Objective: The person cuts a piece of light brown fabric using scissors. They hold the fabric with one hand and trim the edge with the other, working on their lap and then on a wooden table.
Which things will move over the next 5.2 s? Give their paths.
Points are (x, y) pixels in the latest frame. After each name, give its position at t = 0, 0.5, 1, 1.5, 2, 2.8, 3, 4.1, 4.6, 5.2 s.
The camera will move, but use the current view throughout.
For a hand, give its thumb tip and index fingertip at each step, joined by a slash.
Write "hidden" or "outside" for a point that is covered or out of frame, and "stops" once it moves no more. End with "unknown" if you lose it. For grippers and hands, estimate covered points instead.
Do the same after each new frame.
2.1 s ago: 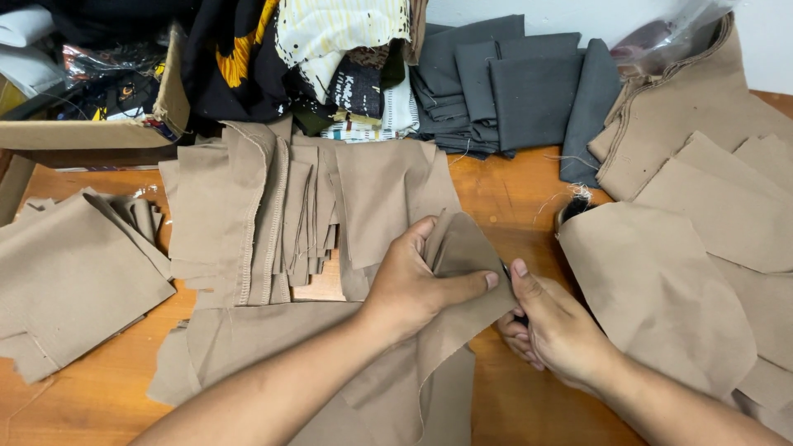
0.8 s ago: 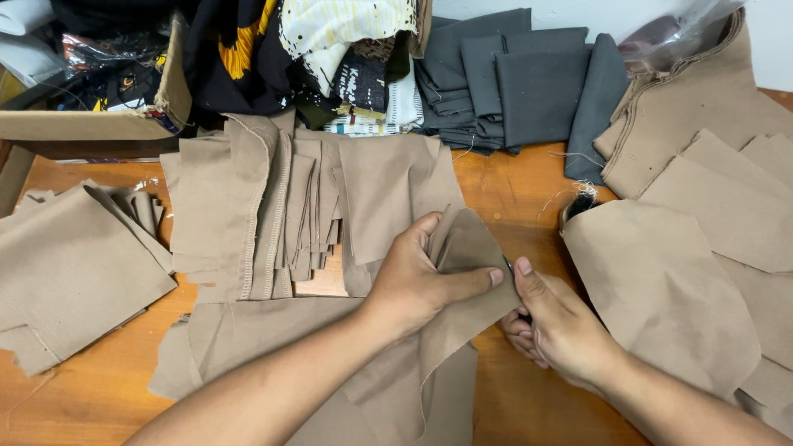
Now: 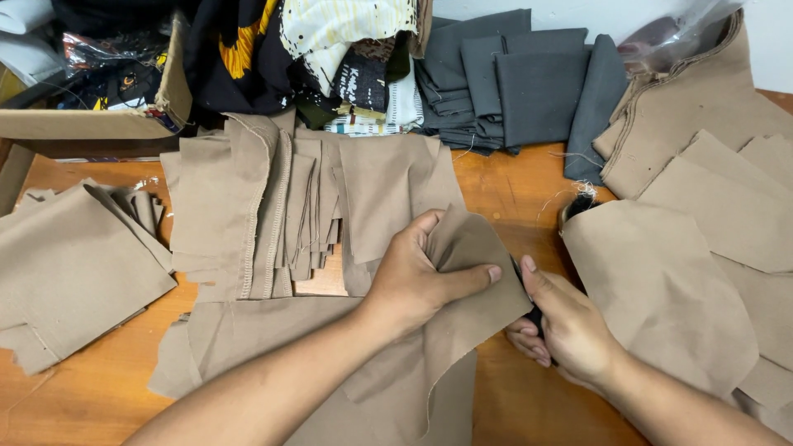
light brown fabric piece: (463, 302) (462, 304) (460, 304) (460, 308) (459, 311) (461, 319) stops
left hand: (500, 270)/(477, 239) (499, 272)/(477, 234) (496, 271)/(475, 230) (497, 280)/(476, 235) (497, 283)/(477, 236) (501, 297)/(479, 240) stops
right hand: (523, 255)/(535, 330) (525, 255)/(533, 331) (523, 255)/(532, 317) (524, 257)/(531, 327) (524, 260)/(524, 325) (524, 263)/(522, 332) (523, 260)/(524, 334) (524, 260)/(520, 325) (525, 258)/(518, 321) (536, 251)/(528, 305)

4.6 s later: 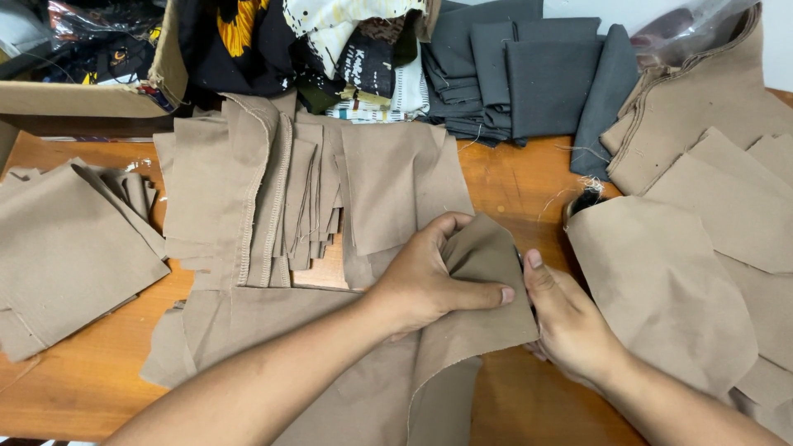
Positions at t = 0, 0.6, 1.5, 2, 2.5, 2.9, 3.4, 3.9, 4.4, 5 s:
light brown fabric piece: (466, 316) (466, 319) (482, 299) (486, 295) (463, 287) (465, 307) (464, 241) (461, 225) (450, 219) (472, 174)
small black scissors: (527, 285) (530, 277) (608, 249) (631, 235) (572, 224) (582, 233) (578, 227) (610, 261) (605, 266) (615, 184)
left hand: (510, 296)/(489, 233) (512, 295)/(490, 233) (476, 216)/(480, 247) (456, 196)/(455, 189) (434, 174)/(435, 169) (503, 271)/(493, 242) (433, 174)/(425, 152) (408, 151)/(430, 141) (423, 188)/(407, 147) (407, 109)/(436, 101)
right hand: (532, 254)/(522, 317) (543, 246)/(532, 301) (569, 239)/(567, 254) (597, 223)/(586, 237) (555, 215)/(545, 227) (561, 216)/(552, 228) (563, 212)/(547, 237) (547, 268)/(607, 277) (542, 273)/(604, 281) (577, 157)/(589, 198)

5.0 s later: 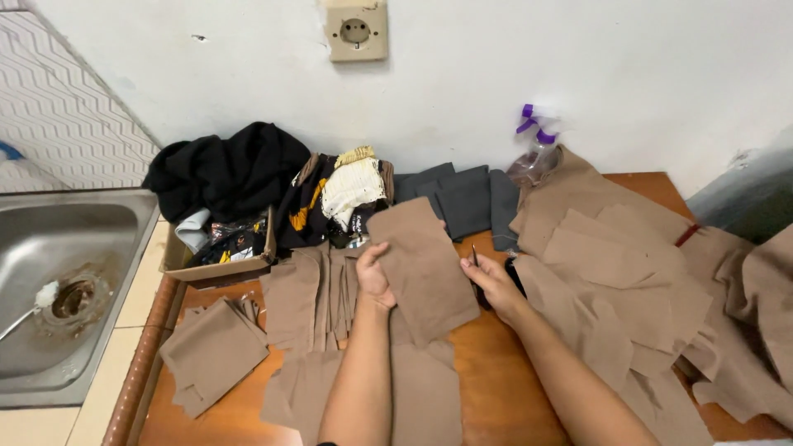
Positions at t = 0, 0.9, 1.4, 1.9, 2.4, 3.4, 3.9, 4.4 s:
light brown fabric piece: (423, 269) (413, 254) (414, 262) (419, 268) (421, 267) (425, 261) stops
small black scissors: (476, 263) (469, 274) (477, 273) (475, 270) (472, 272) (475, 281) (473, 275) (470, 272)
left hand: (387, 242)/(403, 233) (387, 225)/(407, 224) (386, 233)/(409, 231) (419, 255)/(416, 235) (415, 233)/(412, 228) (443, 247)/(432, 226) (450, 258)/(434, 222) (437, 250)/(427, 231)
right hand: (456, 255)/(468, 271) (443, 281)/(460, 283) (461, 272)/(451, 271) (450, 278)/(459, 271) (448, 280)/(455, 272) (467, 256)/(460, 277) (465, 254)/(442, 264) (462, 247)/(467, 271)

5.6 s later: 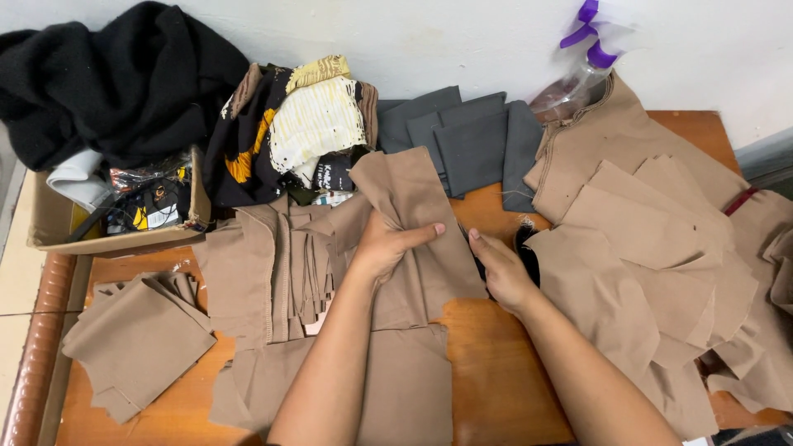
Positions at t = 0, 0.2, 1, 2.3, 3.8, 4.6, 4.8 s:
left hand: (449, 232)/(428, 185) (453, 233)/(432, 185) (450, 234)/(433, 187) (453, 239)/(435, 190) (452, 238)/(434, 190) (461, 243)/(449, 200) (464, 243)/(450, 201)

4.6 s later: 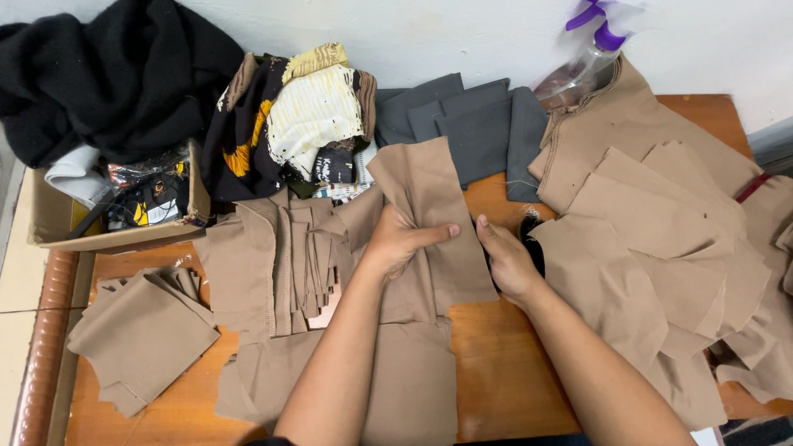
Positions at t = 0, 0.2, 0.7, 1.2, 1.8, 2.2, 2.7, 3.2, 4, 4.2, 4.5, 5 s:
light brown fabric piece: (431, 224) (431, 224) (430, 224) (432, 223) (432, 223) (432, 224) (435, 226) (438, 229) (439, 229) (442, 232) stops
left hand: (463, 235)/(451, 191) (467, 235)/(452, 192) (467, 234)/(454, 193) (467, 234)/(453, 193) (465, 237)/(453, 196) (467, 236)/(452, 195) (467, 238)/(454, 195) (469, 242)/(457, 199) (473, 244)/(459, 198) (474, 248)/(462, 199) stops

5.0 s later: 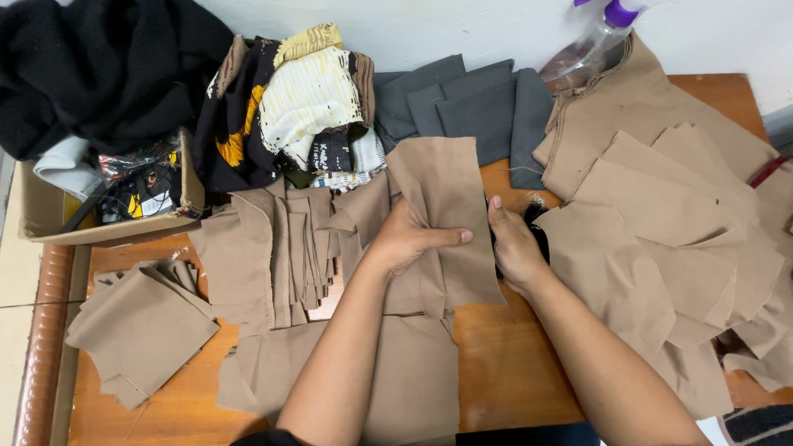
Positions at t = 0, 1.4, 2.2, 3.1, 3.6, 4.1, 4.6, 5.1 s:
left hand: (478, 242)/(466, 189) (472, 217)/(458, 189) (474, 224)/(463, 192) (476, 222)/(464, 189) (477, 226)/(467, 193) (479, 229)/(469, 195) stops
right hand: (497, 193)/(455, 213) (496, 181)/(474, 216) (502, 200)/(475, 225) (502, 201)/(472, 221) (506, 197)/(484, 223) (509, 196)/(478, 225) (506, 188)/(473, 220) (510, 194)/(481, 222)

